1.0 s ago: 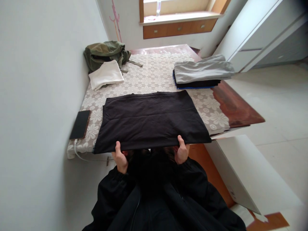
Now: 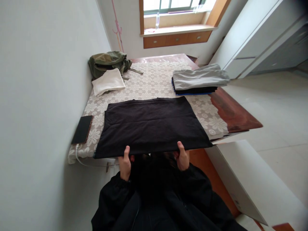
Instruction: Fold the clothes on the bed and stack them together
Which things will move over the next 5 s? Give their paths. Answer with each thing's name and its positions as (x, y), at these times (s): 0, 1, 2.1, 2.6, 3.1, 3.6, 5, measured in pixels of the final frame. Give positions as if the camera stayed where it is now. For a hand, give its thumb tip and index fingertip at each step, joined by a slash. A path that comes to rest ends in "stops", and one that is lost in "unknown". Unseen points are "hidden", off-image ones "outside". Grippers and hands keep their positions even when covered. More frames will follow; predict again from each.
left hand: (133, 146)/(133, 155) (112, 147)/(116, 151) (153, 127)/(153, 120) (122, 133)/(119, 123) (149, 119)/(150, 110) (133, 114)/(133, 107) (119, 110)/(119, 103)
right hand: (178, 142)/(177, 141) (191, 140)/(190, 138) (153, 129)/(150, 119) (184, 124)/(183, 115) (149, 116)/(146, 108) (161, 110)/(162, 102) (172, 105)/(172, 98)

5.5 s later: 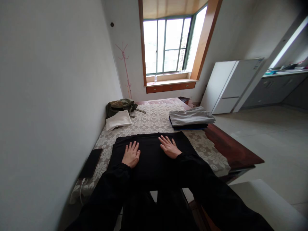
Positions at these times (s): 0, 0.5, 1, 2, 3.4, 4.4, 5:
left hand: (139, 151)/(139, 144) (142, 149)/(143, 142) (148, 149)/(149, 141) (129, 148)/(130, 141) (124, 158)/(123, 149) (132, 170)/(132, 157) (153, 185)/(152, 161)
right hand: (161, 145)/(158, 138) (163, 146)/(162, 139) (150, 149)/(148, 141) (171, 142)/(170, 136) (181, 150)/(180, 141) (176, 165)/(172, 152) (153, 183)/(152, 160)

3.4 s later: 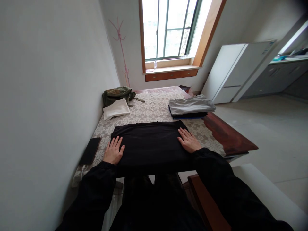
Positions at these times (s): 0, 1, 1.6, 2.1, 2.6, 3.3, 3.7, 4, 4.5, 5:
left hand: (122, 146)/(121, 138) (131, 157)/(131, 145) (150, 170)/(150, 149) (132, 169)/(135, 150) (118, 170)/(121, 152) (146, 176)/(147, 151) (148, 166)/(151, 146) (137, 167)/(146, 147) (118, 168)/(125, 149) (102, 179)/(105, 155)
right hand: (179, 138)/(178, 130) (173, 152)/(170, 140) (151, 168)/(150, 148) (171, 163)/(166, 145) (189, 159)/(183, 145) (158, 171)/(153, 146) (154, 166)/(148, 146) (167, 165)/(157, 147) (187, 159)/(177, 144) (208, 158)/(198, 142)

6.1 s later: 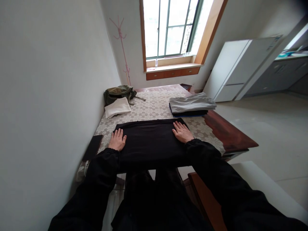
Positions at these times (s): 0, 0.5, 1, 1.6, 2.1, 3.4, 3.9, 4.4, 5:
left hand: (126, 136)/(123, 130) (147, 130)/(146, 123) (124, 130)/(122, 125) (110, 162)/(113, 153) (108, 173)/(108, 174) (105, 167)/(108, 163) (97, 167)/(97, 168) (107, 131)/(108, 132) (115, 131)/(114, 132)
right hand: (174, 130)/(173, 123) (154, 130)/(153, 123) (173, 125)/(175, 119) (201, 151)/(203, 142) unknown

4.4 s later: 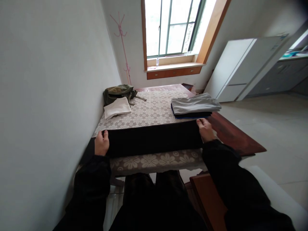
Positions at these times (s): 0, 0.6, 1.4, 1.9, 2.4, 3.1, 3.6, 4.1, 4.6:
left hand: (105, 133)/(106, 134) (114, 133)/(112, 134) (113, 133)/(113, 134) (113, 133)/(114, 132) (135, 139)/(135, 133) (151, 139)/(150, 130) (150, 139)/(149, 131) (143, 139)/(142, 130) (131, 139)/(128, 132)

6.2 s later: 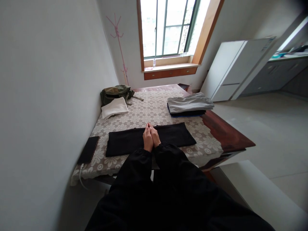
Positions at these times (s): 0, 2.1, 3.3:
left hand: (152, 126)/(150, 124) (130, 129)/(135, 127) (120, 137)/(118, 132)

